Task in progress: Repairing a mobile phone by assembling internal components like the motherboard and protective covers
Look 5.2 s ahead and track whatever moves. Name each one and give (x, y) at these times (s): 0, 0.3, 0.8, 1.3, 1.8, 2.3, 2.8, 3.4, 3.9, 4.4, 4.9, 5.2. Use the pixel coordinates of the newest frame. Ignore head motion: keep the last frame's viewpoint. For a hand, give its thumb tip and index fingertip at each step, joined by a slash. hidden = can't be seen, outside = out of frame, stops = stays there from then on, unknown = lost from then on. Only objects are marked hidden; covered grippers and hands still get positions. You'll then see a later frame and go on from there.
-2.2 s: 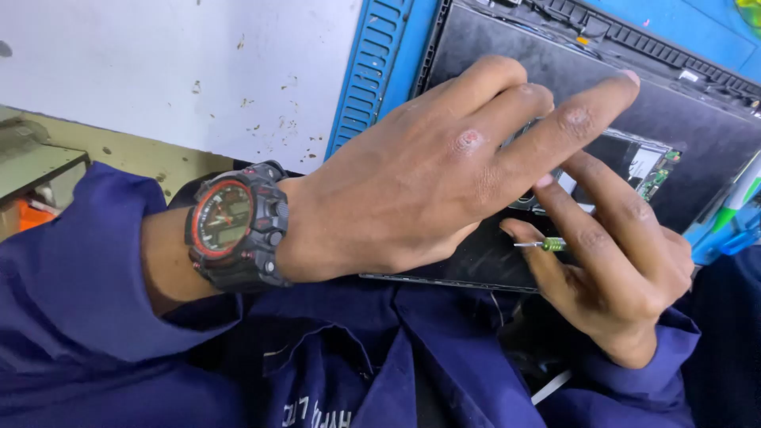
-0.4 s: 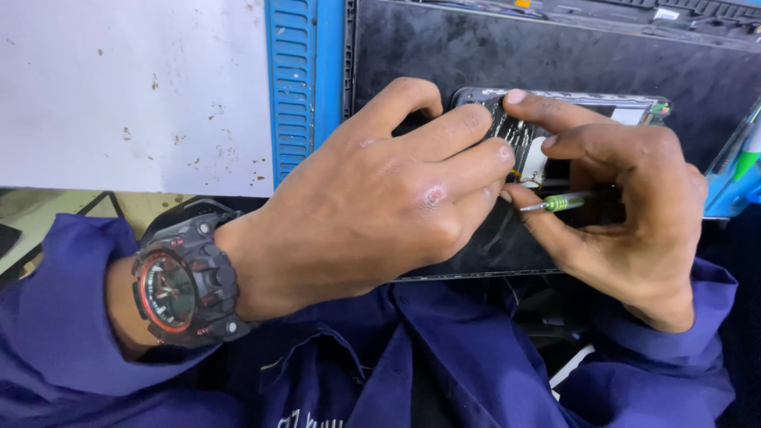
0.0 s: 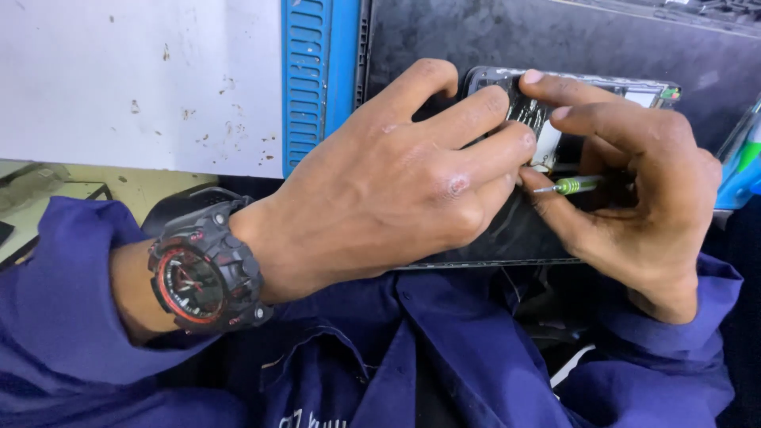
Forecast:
small green precision screwdriver: (577, 185) (568, 189) (585, 173) (612, 163) (581, 265) (590, 272) (583, 270) (579, 277) (563, 281) (581, 286) (599, 274) (594, 281)
opened smartphone body: (565, 128) (563, 137) (567, 149) (591, 179) (591, 169) (603, 137) (595, 131) (600, 134) (583, 130) (592, 142) (604, 153) (599, 149)
black motherboard cover with camera rings and film: (521, 114) (522, 108) (520, 120) (547, 152) (556, 150) (549, 129) (540, 125) (542, 130) (527, 129) (536, 140) (544, 150) (542, 147)
left hand: (504, 129)/(485, 158) (506, 138)/(490, 157) (524, 174)/(563, 173) (558, 181)/(536, 186) (541, 159)/(520, 176) (555, 176)/(520, 164) (551, 159)/(527, 180) (553, 151)/(537, 175) (548, 129)/(522, 155) (555, 147)/(529, 161) (555, 153)/(533, 168) (563, 165)/(551, 179)
right hand: (527, 158)/(571, 126) (509, 169)/(541, 115) (505, 169)/(546, 112) (523, 215)/(598, 147) (560, 224)/(550, 188) (549, 214)/(552, 190) (552, 234)/(538, 191) (547, 210)/(544, 195) (526, 221)/(526, 193) (553, 248)/(542, 200) (566, 236)/(561, 184) (555, 243)/(556, 189)

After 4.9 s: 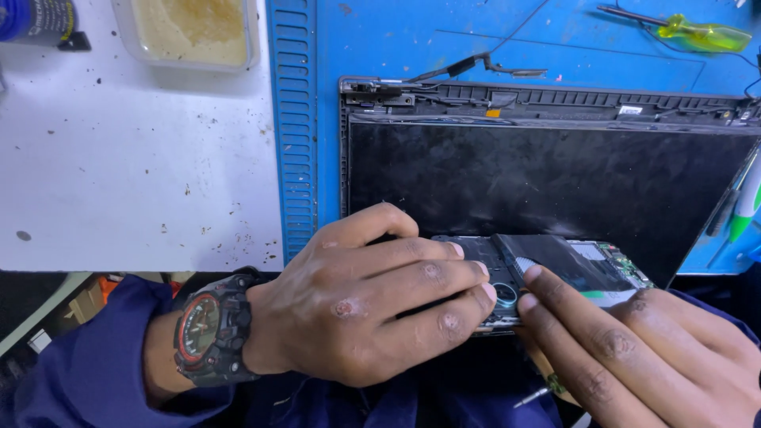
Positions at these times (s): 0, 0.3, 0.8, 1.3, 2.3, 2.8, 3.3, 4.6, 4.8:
small green precision screwdriver: (552, 386) (549, 391) (525, 373) (556, 385) (542, 381) (500, 348) (538, 346) (538, 322) (536, 332)
opened smartphone body: (545, 281) (541, 275) (546, 265) (560, 279) (557, 267) (532, 256) (522, 255) (490, 283) (489, 292)
black motherboard cover with camera rings and film: (495, 273) (493, 269) (497, 256) (507, 270) (504, 259) (485, 246) (482, 240) (489, 278) (483, 280)
left hand: (489, 297)/(476, 301) (491, 313)/(490, 315) (491, 311)/(479, 312) (495, 317)/(491, 327) (503, 311)/(481, 316) (488, 291)/(488, 305) (493, 311)/(483, 310) (468, 309)/(479, 257) (457, 271)/(474, 253)
right hand: (527, 341)/(515, 297) (520, 344)/(514, 299) (527, 308)/(512, 292) (541, 321)/(528, 303) (534, 297)/(532, 308) (510, 304)/(512, 301) (507, 306)/(512, 292) (506, 300)/(503, 255) (506, 306)/(501, 267)

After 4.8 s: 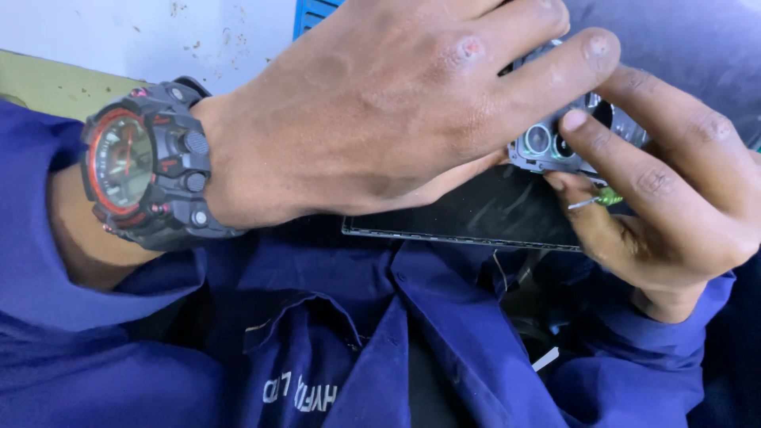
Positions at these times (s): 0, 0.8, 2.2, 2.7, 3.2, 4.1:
small green precision screwdriver: (609, 196) outside outside (748, 295) (667, 308) (694, 266)
opened smartphone body: (580, 119) (669, 125) (721, 110) (691, 23) (660, 62) (685, 91)
black motherboard cover with camera rings and film: (561, 119) outside outside (745, 175) (682, 197) (604, 123)
left hand: (533, 100)/(581, 48) (525, 149)/outside (543, 95)/outside (576, 44)/outside (538, 125)/outside (547, 207)/outside
right hand: (574, 166)/(577, 115) outside outside unknown

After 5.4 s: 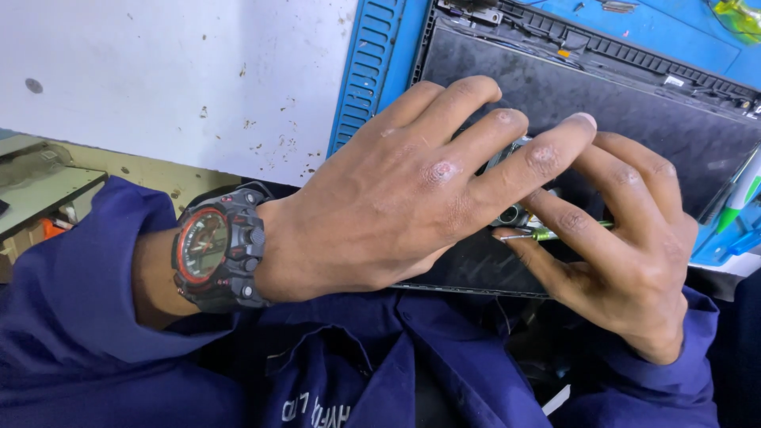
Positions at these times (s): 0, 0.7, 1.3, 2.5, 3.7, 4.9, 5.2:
small green precision screwdriver: (546, 235) (580, 249) (559, 253) hidden (629, 183) (618, 182) (615, 187)
opened smartphone body: (541, 196) (565, 193) (575, 185) (616, 161) (578, 161) (564, 164) (564, 167)
black motherboard cover with camera rings and film: (518, 190) (531, 195) (546, 181) (578, 147) (554, 157) stops
left hand: (498, 168)/(578, 118) (520, 173)/(576, 129) (499, 176)/(547, 146) (570, 219)/(548, 194) (544, 185)/(553, 156) (531, 187)/(549, 154) (535, 190)/(551, 157)
right hand: (501, 224)/(522, 181) (529, 222)/(516, 213) (542, 230)/(510, 211) (581, 217)/(545, 185) (584, 167)/(569, 150) (587, 171)/(559, 154) (586, 178)/(557, 159)

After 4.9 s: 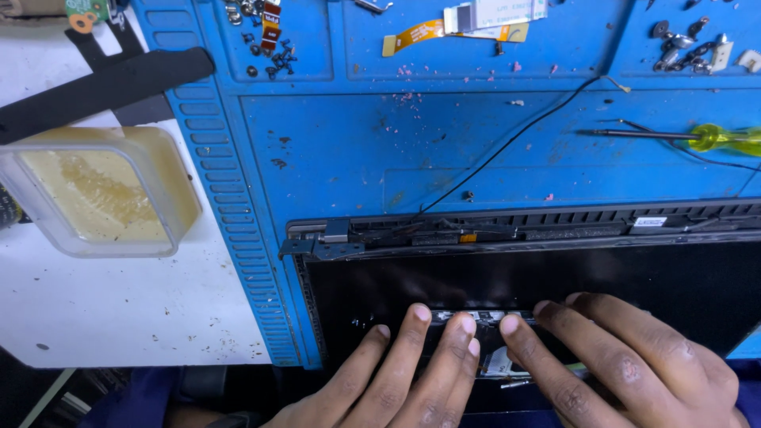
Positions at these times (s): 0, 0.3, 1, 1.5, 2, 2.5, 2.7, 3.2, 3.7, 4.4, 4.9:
small green precision screwdriver: (575, 370) (576, 370) (582, 370) (583, 369) (584, 371) outside outside outside outside outside outside
opened smartphone body: (505, 345) (506, 346) (511, 348) (511, 347) (513, 349) (517, 370) (516, 372) (496, 407) (489, 399) outside outside
black motherboard cover with camera rings and film: (487, 336) (488, 337) (488, 339) (488, 341) (492, 342) (478, 356) (476, 352) (465, 382) (464, 375) (462, 411) outside
left hand: (458, 387)/(480, 342) (459, 397)/(480, 349) (461, 415)/(477, 354) (455, 414)/(476, 349) (455, 403)/(479, 343) (451, 389)/(468, 341) (436, 398)/(454, 349) (406, 387)/(438, 365) (408, 381)/(431, 361) (435, 417)/(463, 389) outside
right hand: (541, 344)/(504, 321) (543, 349)/(507, 322) (543, 341)/(509, 320) (549, 349)/(510, 319) (547, 350)/(510, 321) (542, 406)/(502, 394) (485, 396)/(464, 392) outside/(443, 392) (455, 421)/(448, 389) outside/(445, 420) outside

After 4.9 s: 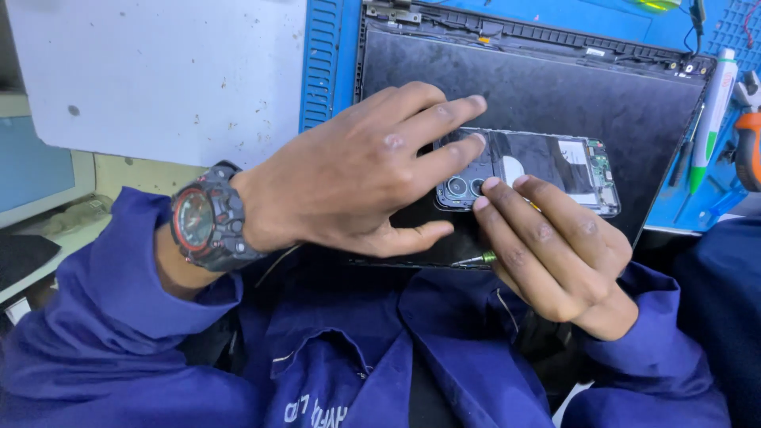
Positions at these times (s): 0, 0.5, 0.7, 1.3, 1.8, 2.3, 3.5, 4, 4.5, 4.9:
small green precision screwdriver: (487, 258) (515, 238) (519, 231) (511, 232) (503, 234) (522, 222) (464, 251) (507, 243) (543, 209) (526, 198)
opened smartphone body: (528, 172) (533, 144) (533, 137) (532, 138) (532, 141) (530, 133) (500, 166) (502, 158) stops
black motherboard cover with camera rings and film: (476, 169) (482, 141) (484, 137) (481, 135) (477, 139) (486, 133) (470, 167) (458, 162) (454, 168) (456, 169)
left hand: (447, 229)/(476, 143) (465, 170)/(464, 178) (464, 161)/(464, 174) (474, 163)/(471, 170) (477, 174)/(468, 178) (473, 157)/(477, 163) (450, 194)/(477, 123) (446, 170)/(481, 118) (446, 171)/(481, 115) (447, 185)/(478, 118)
right hand: (493, 237)/(481, 199) (515, 231)/(500, 177) (520, 211)/(504, 171) (508, 219)/(495, 176) (504, 201)/(488, 176) (520, 188)/(502, 168) (474, 198)/(460, 199) (486, 201)/(488, 184) (505, 177)/(502, 142) (484, 174)/(490, 128)

